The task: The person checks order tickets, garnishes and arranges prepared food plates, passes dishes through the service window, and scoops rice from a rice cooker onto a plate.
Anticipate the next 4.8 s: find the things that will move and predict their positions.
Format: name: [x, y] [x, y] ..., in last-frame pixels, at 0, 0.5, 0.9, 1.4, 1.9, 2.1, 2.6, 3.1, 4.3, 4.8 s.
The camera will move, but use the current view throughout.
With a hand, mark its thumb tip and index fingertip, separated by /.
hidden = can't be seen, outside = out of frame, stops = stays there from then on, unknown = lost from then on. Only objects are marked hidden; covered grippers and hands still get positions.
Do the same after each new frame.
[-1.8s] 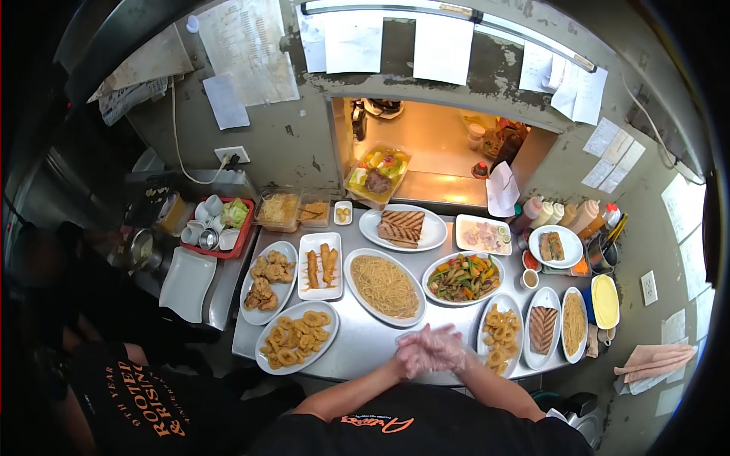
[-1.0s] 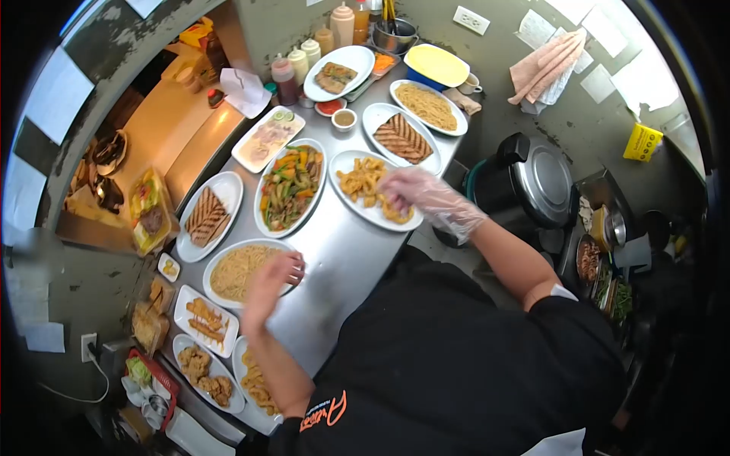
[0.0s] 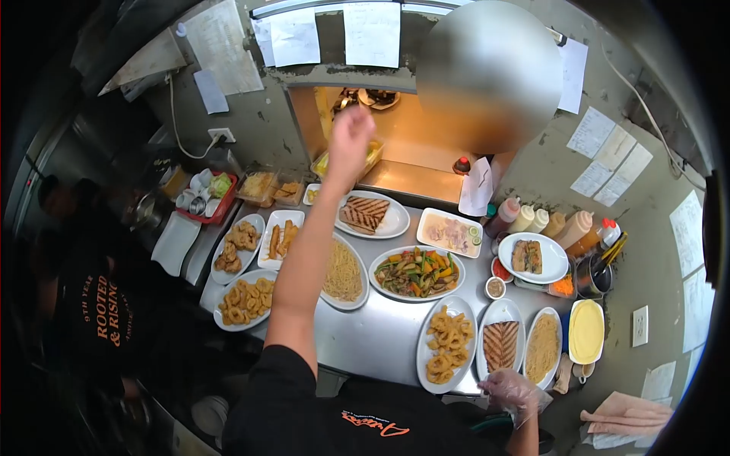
white oval plate with fish fillet: [533, 258] [533, 258] [533, 258] [533, 258] [531, 263] [505, 276] [469, 289] [507, 275] [262, 276] [251, 247]
left hand: [371, 119]/[367, 109] [352, 23]/[351, 25] [384, 208]/[386, 196] [397, 371]/[399, 366] [501, 248]/[499, 254] [466, 269]/[466, 272] [426, 303]/[429, 299] [474, 274]/[476, 278] [218, 299]/[230, 295] [210, 267]/[222, 267]
right hand: [482, 387]/[489, 395] [447, 380]/[446, 387] [450, 376]/[450, 380] [550, 317]/[544, 321] [557, 277]/[553, 280] [551, 278]/[545, 279] [532, 266]/[527, 261] [526, 271]/[522, 263] [286, 182]/[290, 184] [287, 187]/[289, 189]

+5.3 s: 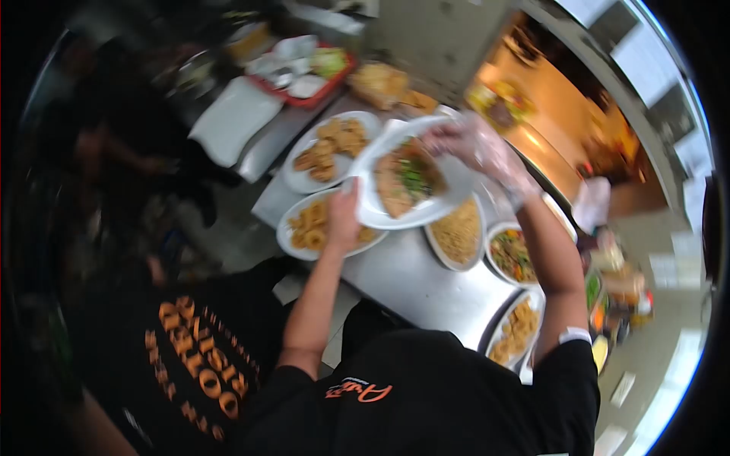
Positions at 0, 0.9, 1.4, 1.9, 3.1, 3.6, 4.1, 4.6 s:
white oval plate with fish fillet: [413, 173] [448, 343] [467, 352] [476, 335] [411, 200] [434, 189] [437, 199] [488, 233]
left hand: [356, 187]/[357, 187] [387, 337]/[400, 327] [406, 339]/[418, 333] [414, 341]/[420, 331] [347, 200]/[358, 207] [386, 176]/[392, 189] [391, 178]/[398, 190] [438, 198]/[441, 197]
right hand: [429, 147]/[426, 142] [462, 323]/[456, 315] [478, 347]/[469, 337] [576, 312]/[576, 296] [440, 90]/[440, 88] [432, 203]/[412, 187] [450, 180]/[445, 171] [498, 369]/[497, 361]

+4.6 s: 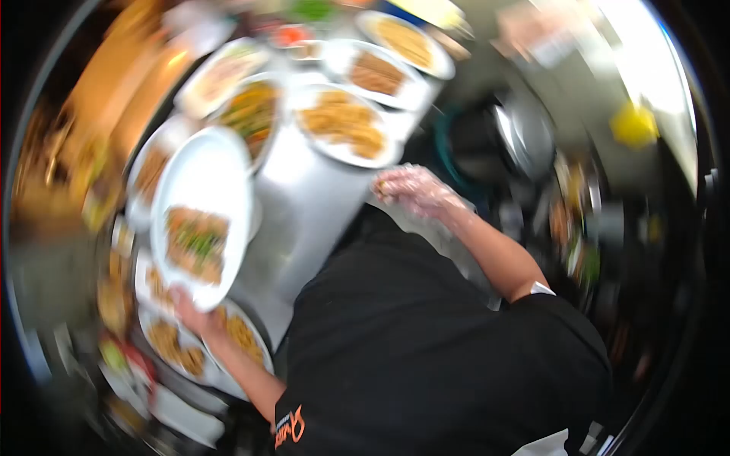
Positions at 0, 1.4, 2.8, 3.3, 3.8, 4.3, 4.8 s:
white oval plate with fish fillet: [202, 217] [253, 149] [253, 135] [256, 145] [304, 99] [331, 182] [319, 234]
left hand: [176, 290]/[179, 274] [215, 229]/[226, 211] [204, 208]/[219, 192] [217, 215]/[231, 195] [266, 152]/[275, 137] [344, 256]/[340, 240] [340, 283]/[339, 273]
right hand: [385, 188]/[375, 182] [327, 8]/[325, 10] [239, 107]/[217, 116] [250, 129]/[228, 140] [324, 73]/[306, 77] outside [349, 103]/[340, 107]

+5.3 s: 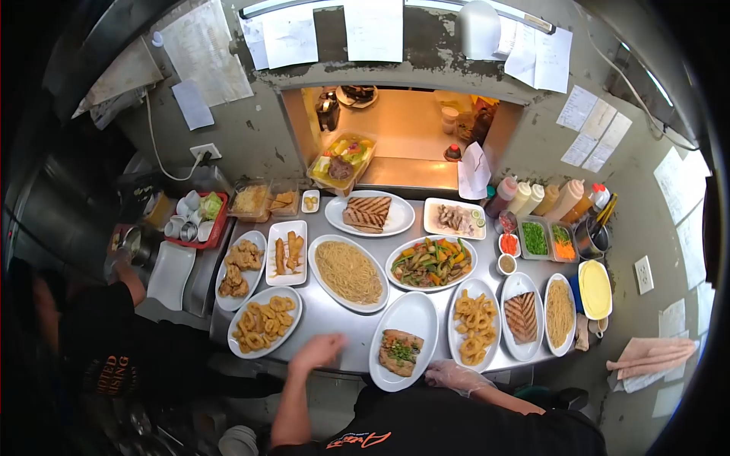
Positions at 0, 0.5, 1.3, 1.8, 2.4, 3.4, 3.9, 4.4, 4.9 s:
white oval plate with fish fillet: [404, 341] [404, 341] [403, 343] [407, 341] [408, 305] [418, 183] [421, 212] [393, 337] [393, 336]
left hand: [345, 341]/[339, 347] [360, 330]/[351, 336] [375, 357]/[373, 350] [381, 363]/[376, 355] [270, 276]/[268, 277] [266, 279]/[261, 274] [289, 265]/[290, 266] [359, 349]/[360, 343] [289, 287]/[291, 285]
right hand: [427, 372]/[424, 376] [421, 368]/[418, 369] [422, 365]/[420, 366] [438, 358]/[433, 359] [432, 328]/[430, 327] [438, 194]/[439, 197] [439, 224]/[437, 223] [408, 363]/[407, 358] [343, 284]/[345, 279]

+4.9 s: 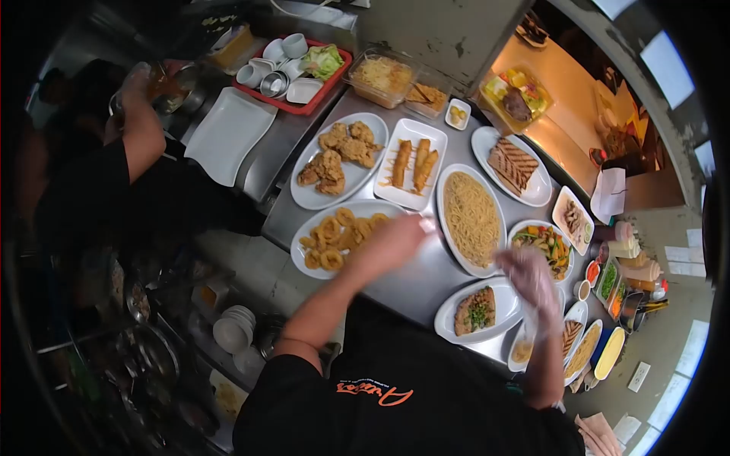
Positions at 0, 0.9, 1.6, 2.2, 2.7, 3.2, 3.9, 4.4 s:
small white rectangular dish: hidden [296, 67] [312, 58] [374, 59] [368, 61] [361, 69] [483, 286] [521, 312]
pinch of shredded pickled papaya: hidden hidden [377, 41] [364, 41] [362, 54] [357, 64] [489, 289] [525, 316]
left hand: [431, 231]/[428, 222] [256, 57]/[257, 56] [296, 52]/[297, 50] [352, 54]/[356, 52] [349, 57]/[354, 54] [342, 67]/[346, 64] [472, 271]/[479, 267] [519, 294]/[527, 293]
right hand: [502, 262]/[501, 254] [386, 67]/[387, 66] [390, 45]/[390, 39] [386, 44]/[375, 37] [388, 39]/[381, 37] [387, 46]/[390, 45] [530, 292]/[531, 284] [569, 338]/[568, 331]

